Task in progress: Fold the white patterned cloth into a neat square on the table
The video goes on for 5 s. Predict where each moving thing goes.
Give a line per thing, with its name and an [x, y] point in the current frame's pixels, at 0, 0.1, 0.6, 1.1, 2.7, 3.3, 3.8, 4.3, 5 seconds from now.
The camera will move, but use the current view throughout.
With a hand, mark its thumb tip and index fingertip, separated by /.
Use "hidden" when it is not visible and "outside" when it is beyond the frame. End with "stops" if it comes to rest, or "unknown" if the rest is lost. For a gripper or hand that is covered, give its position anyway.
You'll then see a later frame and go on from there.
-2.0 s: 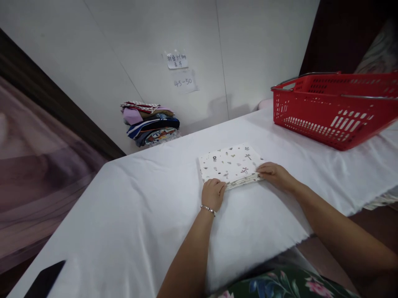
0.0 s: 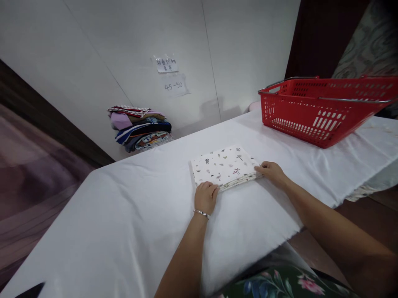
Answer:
left hand: [218, 189]/[219, 188] [217, 189]/[219, 188] [215, 190]/[215, 190] [203, 186]/[202, 195] [217, 194]/[213, 194] [219, 197]/[214, 199] [202, 172]/[202, 171] [211, 171]/[203, 165] [201, 169]/[190, 167]
right hand: [255, 168]/[261, 173] [256, 168]/[261, 174] [256, 169]/[262, 175] [256, 170]/[261, 171] [252, 157]/[252, 148] [206, 187]/[200, 179] [206, 187]/[197, 180] [233, 154]/[232, 146] [238, 152]/[240, 144]

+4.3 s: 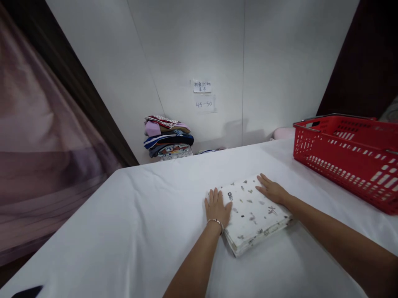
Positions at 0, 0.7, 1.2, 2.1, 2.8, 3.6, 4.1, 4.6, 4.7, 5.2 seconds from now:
white patterned cloth: [251, 210] [251, 210] [253, 211] [242, 174] [250, 221] [244, 220] [248, 218] [249, 221] [249, 222] [247, 226]
left hand: [230, 203]/[222, 192] [219, 197]/[206, 190] [221, 193]/[214, 194] [209, 202]/[214, 188] [212, 250]/[225, 238] [216, 226]/[213, 233] [221, 247]/[217, 251] [217, 250]/[217, 253] [218, 252]/[217, 253] [218, 252]/[218, 256]
right hand: [256, 187]/[256, 177] [263, 185]/[266, 175] [260, 180]/[257, 180] [272, 174]/[272, 161] [291, 214]/[279, 206] [266, 229]/[257, 214] [232, 237]/[228, 238] [219, 248]/[226, 251] [221, 248]/[227, 253] [221, 249]/[224, 255]

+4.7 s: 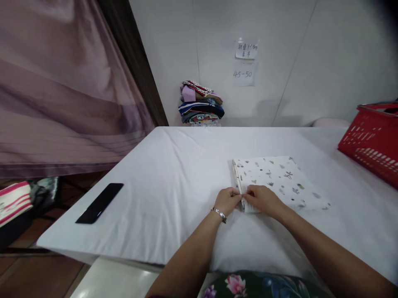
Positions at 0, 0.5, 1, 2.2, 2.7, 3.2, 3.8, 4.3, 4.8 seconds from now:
left hand: [242, 197]/[241, 197] [242, 196]/[243, 198] [251, 205]/[245, 204] [248, 203]/[243, 208] [248, 202]/[242, 208] [244, 202]/[243, 208] [237, 180]/[238, 187] [237, 177]/[240, 178] [235, 168]/[239, 174]
right hand: [246, 194]/[249, 199] [246, 194]/[247, 199] [245, 191]/[246, 196] [237, 170]/[239, 171] [237, 166]/[237, 167] [238, 167]/[234, 165] [238, 173]/[242, 176] stops

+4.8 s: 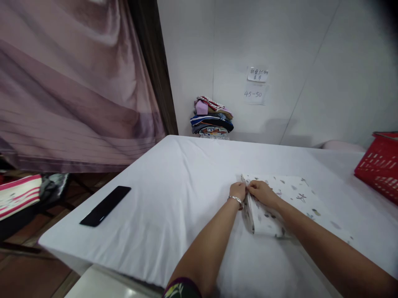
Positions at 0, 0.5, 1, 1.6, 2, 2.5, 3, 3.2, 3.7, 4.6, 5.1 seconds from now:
white patterned cloth: [288, 201] [288, 203] [289, 201] [280, 208] [281, 208] [283, 209] [287, 204] [291, 204] [292, 152] [273, 185] [274, 187]
left hand: [245, 183]/[248, 190] [247, 180]/[247, 186] [253, 178]/[249, 171] [257, 184]/[253, 176] [256, 182]/[252, 174] [251, 182]/[243, 174] [251, 183]/[255, 174] [250, 182]/[252, 178] [253, 156]/[260, 153] [257, 205]/[257, 198] [255, 204]/[255, 203]
right hand: [249, 188]/[250, 193] [250, 200]/[245, 202] [249, 220]/[241, 210] [290, 191]/[290, 181] [300, 185]/[301, 179] [297, 179]/[296, 180] [311, 174]/[307, 157] [322, 177]/[314, 153] [333, 169]/[335, 148] [315, 216]/[304, 203] [318, 216]/[307, 209]

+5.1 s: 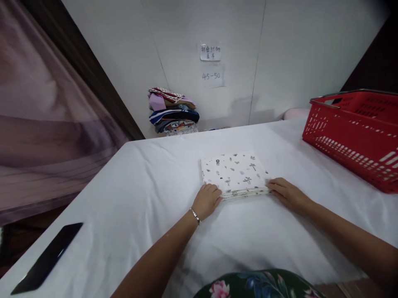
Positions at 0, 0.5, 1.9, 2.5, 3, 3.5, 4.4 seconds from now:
white patterned cloth: [236, 175] [235, 174] [234, 177] [232, 179] [236, 178] [243, 175] [245, 177]
left hand: [221, 197]/[221, 196] [228, 192]/[229, 193] [222, 200]/[224, 200] [206, 184]/[204, 181] [212, 182]/[205, 182] [221, 181]/[212, 180] [224, 201]/[222, 198]
right hand: [273, 191]/[265, 186] [260, 190]/[253, 187] [260, 194]/[253, 188] [259, 176]/[258, 171] unknown

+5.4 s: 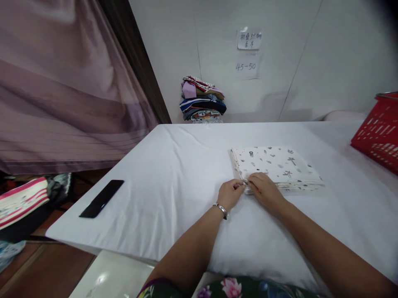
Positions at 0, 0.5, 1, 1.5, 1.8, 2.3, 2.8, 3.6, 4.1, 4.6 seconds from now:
left hand: [244, 186]/[245, 186] [242, 187]/[245, 186] [241, 188]/[244, 184] [242, 188]/[244, 186] [244, 188]/[244, 186] [249, 193]/[243, 191] [243, 191]/[243, 194] stops
right hand: [250, 183]/[246, 184] [249, 188]/[247, 185] [251, 187]/[249, 187] [249, 190]/[247, 188] [248, 187]/[249, 189] [252, 187]/[251, 186] [250, 189]/[250, 189] [250, 193]/[248, 189] stops

